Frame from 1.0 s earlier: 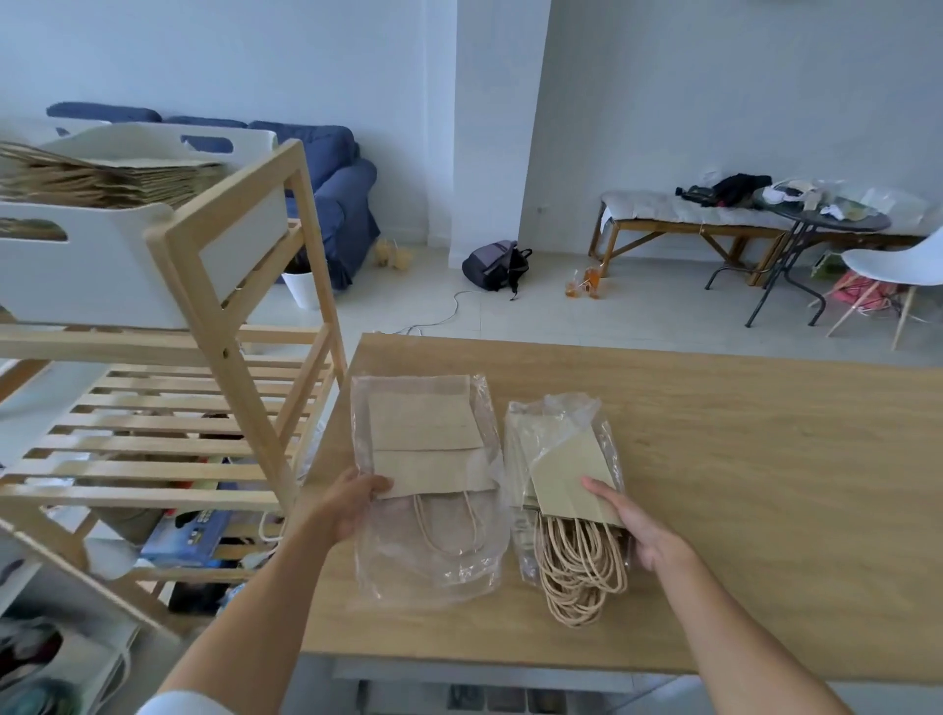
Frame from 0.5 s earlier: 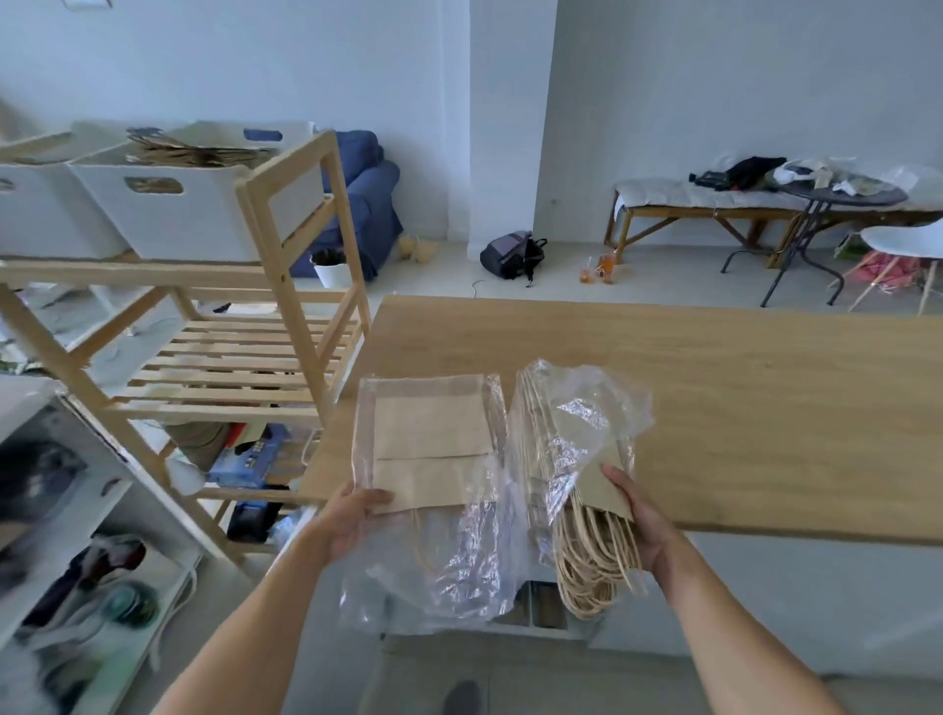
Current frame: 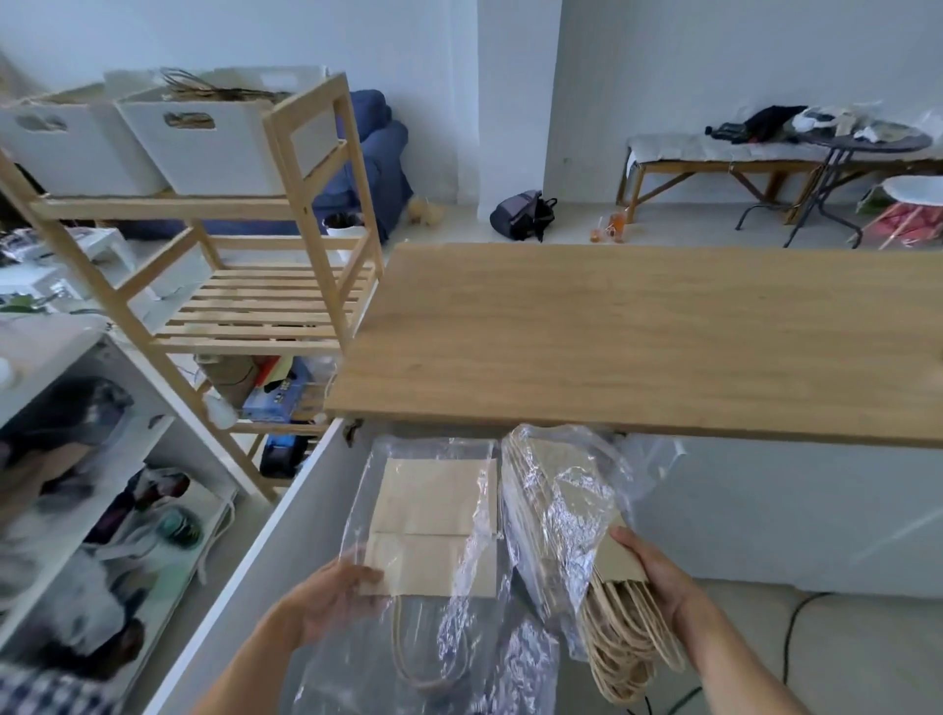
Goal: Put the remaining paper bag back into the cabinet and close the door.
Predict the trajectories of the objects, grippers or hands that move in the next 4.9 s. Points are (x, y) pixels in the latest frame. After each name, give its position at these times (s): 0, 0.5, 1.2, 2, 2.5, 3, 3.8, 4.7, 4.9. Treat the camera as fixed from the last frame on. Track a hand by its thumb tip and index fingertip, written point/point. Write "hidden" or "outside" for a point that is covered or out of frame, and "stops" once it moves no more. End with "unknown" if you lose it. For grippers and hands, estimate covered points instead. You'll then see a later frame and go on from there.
flat brown paper bag in clear plastic sleeve: (430, 560) (440, 512) (445, 451) (439, 444) (439, 444) (439, 444) (439, 444) (439, 444) hidden
bundle of brown paper bags in plastic wrap: (586, 553) (543, 525) (518, 450) (511, 452) stops
white cabinet door: (270, 575) (270, 575) (270, 575) (270, 575) (270, 575) (286, 641) (381, 618) (487, 543) (496, 515)
left hand: (382, 583)/(390, 559) (401, 536)/(399, 514) (421, 461)/(406, 450) (408, 533)/(390, 517) (308, 597)/(271, 569) outside (295, 603)/(301, 570) (445, 512)/(442, 456) (452, 491)/(453, 440)
right hand: (599, 552)/(585, 579) (558, 526)/(554, 550) (523, 442)/(527, 447) (529, 533)/(531, 515) (401, 504)/(388, 486) (249, 586)/(229, 548) (351, 657)/(346, 606) (519, 618)/(540, 531) (540, 553)/(552, 472)

